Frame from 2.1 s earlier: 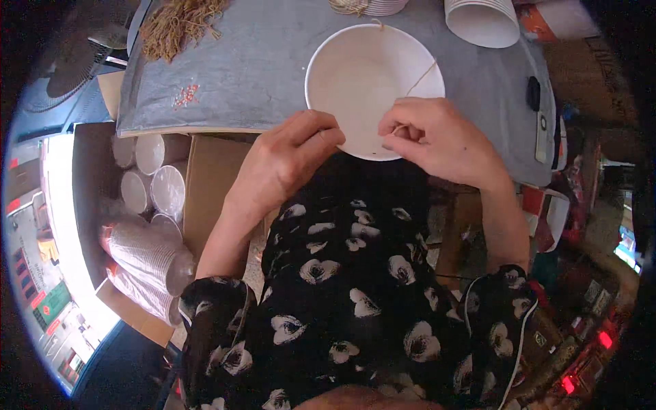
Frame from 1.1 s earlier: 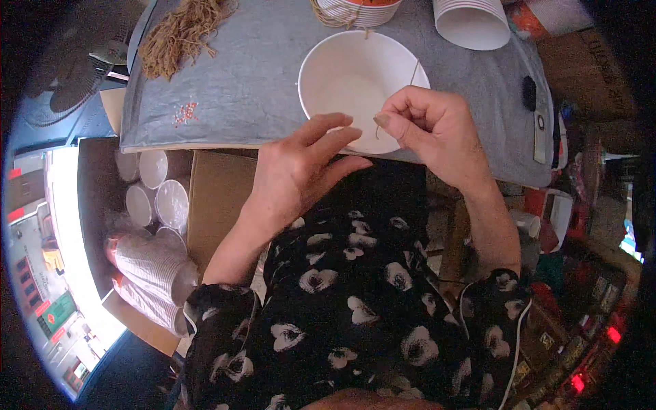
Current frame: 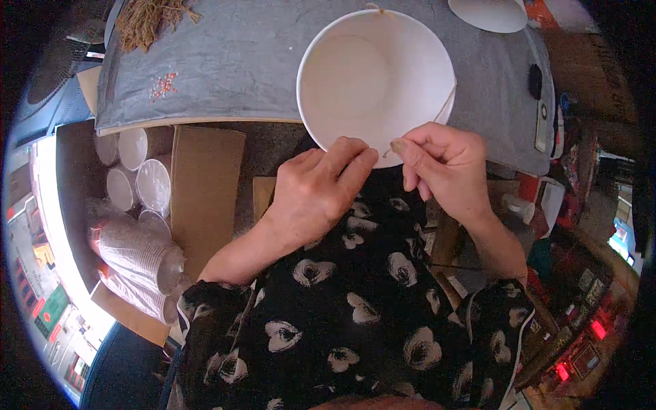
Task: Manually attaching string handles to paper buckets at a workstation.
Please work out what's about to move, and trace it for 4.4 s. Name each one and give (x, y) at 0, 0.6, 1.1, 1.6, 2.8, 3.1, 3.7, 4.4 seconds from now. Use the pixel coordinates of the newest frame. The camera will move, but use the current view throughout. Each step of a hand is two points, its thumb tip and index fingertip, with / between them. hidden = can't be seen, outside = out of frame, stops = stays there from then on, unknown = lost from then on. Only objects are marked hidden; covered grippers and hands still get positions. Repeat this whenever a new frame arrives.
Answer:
orange paper bucket with white interior: (375, 87) (369, 86) (371, 86) (366, 80) outside outside outside outside
piece of brown twine: (447, 102) (445, 101) (445, 102) (441, 95) (395, 67) (391, 85) (356, 70) (378, 86)
left hand: (354, 176)/(367, 153) (351, 175)/(365, 152) (353, 172)/(366, 152) (353, 167)/(372, 148) (346, 61)/(362, 32) (331, 78)/(348, 40) (391, 115)/(392, 109) (363, 69)/(362, 64)
right hand: (399, 144)/(396, 153) (399, 143)/(399, 150) (398, 146)/(399, 150) (392, 141)/(394, 146) (420, 86)/(415, 83) (428, 111)/(419, 110) (424, 116)/(408, 115) (425, 116)/(429, 111)

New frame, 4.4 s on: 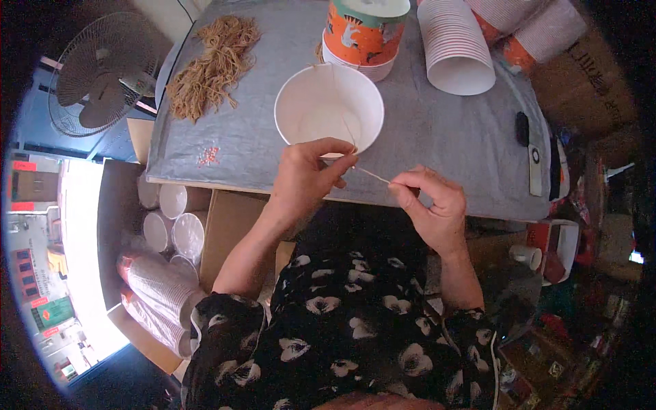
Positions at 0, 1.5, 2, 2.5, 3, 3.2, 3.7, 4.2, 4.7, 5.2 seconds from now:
piece of brown twine: (361, 169) (371, 136) (371, 132) (366, 121) (360, 123) (360, 127) (361, 133) (367, 136) (368, 139) (368, 144)
left hand: (351, 156)/(352, 152) (355, 144)/(370, 150) (360, 140)/(361, 140) (356, 141)/(356, 132) (344, 127)/(344, 127) (348, 131)/(350, 126) (352, 136)/(354, 131) (356, 141)/(360, 138) (359, 147)/(358, 144) (360, 151)/(357, 150)
right hand: (393, 188)/(397, 183) (385, 126)/(383, 129) (377, 112)/(375, 124) (366, 121)/(368, 132) (376, 131)/(376, 119) (363, 145)/(364, 131) (367, 142)/(368, 137) (371, 137)/(371, 139) (375, 139)/(366, 136) (372, 148)/(371, 149)

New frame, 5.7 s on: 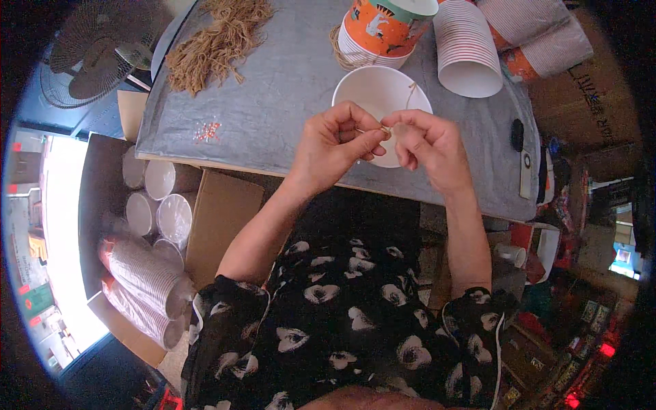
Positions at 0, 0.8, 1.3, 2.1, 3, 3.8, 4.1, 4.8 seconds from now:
orange paper bucket with white interior: (382, 106) (382, 106) (382, 106) (410, 117) (400, 134) (421, 68) (467, 89) (495, 51)
piece of brown twine: (386, 130) (390, 127) (385, 119) (418, 109) (384, 149) (332, 82) (418, 33) (378, 18)
left hand: (379, 133)/(376, 132) (380, 130)/(387, 135) (382, 128)/(382, 127) (368, 148)/(369, 148) (374, 154)/(374, 149) (341, 91)/(350, 86) (389, 98)/(398, 98) (362, 39)/(388, 31)
right hand: (398, 127)/(387, 127) (400, 118)/(393, 117) (391, 121)/(389, 115) (499, 72)/(490, 70) (399, 158)/(394, 159) (486, 123)/(510, 67) (534, 132)/(508, 89) (556, 99)/(544, 65)

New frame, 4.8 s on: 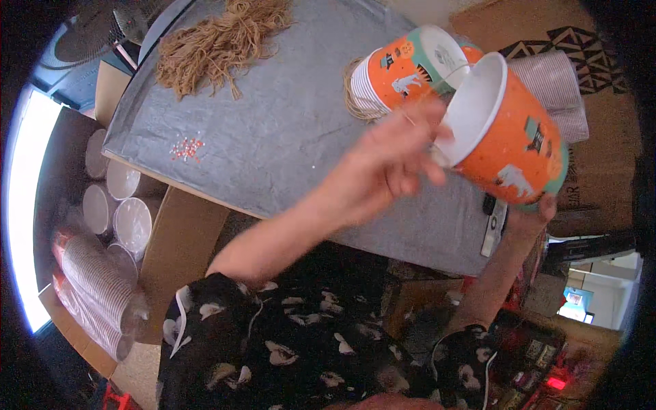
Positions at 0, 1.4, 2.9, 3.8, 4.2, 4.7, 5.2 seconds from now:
orange paper bucket with white interior: (502, 133) (411, 81) stops
orange paper bucket with white interior: (465, 148) (465, 148) (465, 148) (465, 150) (467, 191) (405, 199) (384, 195)
piece of brown twine: (425, 90) (354, 106) (340, 97) (340, 97) (340, 97) hidden hidden
left hand: (414, 123)/(435, 114) (351, 61)/(359, 61) (330, 73)/(324, 72) (441, 138)/(441, 130) (432, 179)/(426, 157) (362, 200)/(356, 186) (365, 160)/(370, 135)
right hand: (547, 197)/(544, 157) (436, 55)/(451, 15) (509, 109)/(517, 102) (483, 163)/(487, 163) (474, 236)/(495, 194) (403, 247)/(433, 189) (393, 244)/(426, 183)

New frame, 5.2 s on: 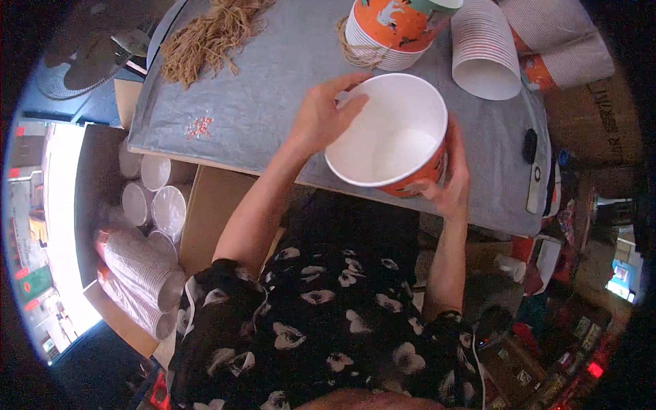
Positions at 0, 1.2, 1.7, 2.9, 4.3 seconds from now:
orange paper bucket with white interior: (390, 133) (384, 139) (385, 143) (385, 100) (389, 99)
left hand: (365, 101)/(366, 76) (383, 101)/(384, 94) (382, 101)/(382, 98) (193, 124)/(193, 117) (338, 161)/(345, 163)
right hand: (407, 186)/(440, 118) (379, 196)/(424, 115) (381, 200)/(421, 126) (396, 151)/(423, 132) (373, 174)/(361, 159)

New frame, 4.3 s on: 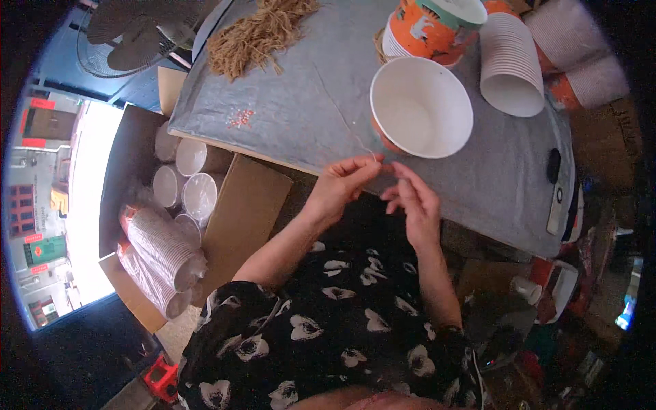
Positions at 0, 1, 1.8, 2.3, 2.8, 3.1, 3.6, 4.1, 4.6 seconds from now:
orange paper bucket with white interior: (420, 108) (420, 108) (420, 108) (420, 108) (420, 108) (421, 115) (417, 147) stops
piece of brown twine: (344, 119) (395, 160) (421, 160) (403, 183) (409, 180) (442, 174) (411, 194) (407, 194) (404, 193)
left hand: (372, 163)/(378, 167) (321, 122)/(327, 120) (337, 129)/(340, 126) (393, 182)/(395, 178) (395, 181)/(397, 174) (382, 152)/(391, 136) (376, 207)/(391, 192) stops
right hand: (403, 179)/(393, 165) (478, 221)/(474, 221) (501, 202)/(500, 199) (405, 195)/(405, 178) (421, 187)/(417, 186) (453, 175)/(453, 177) (422, 192)/(428, 196) (417, 191)/(422, 194) (413, 189)/(416, 193)

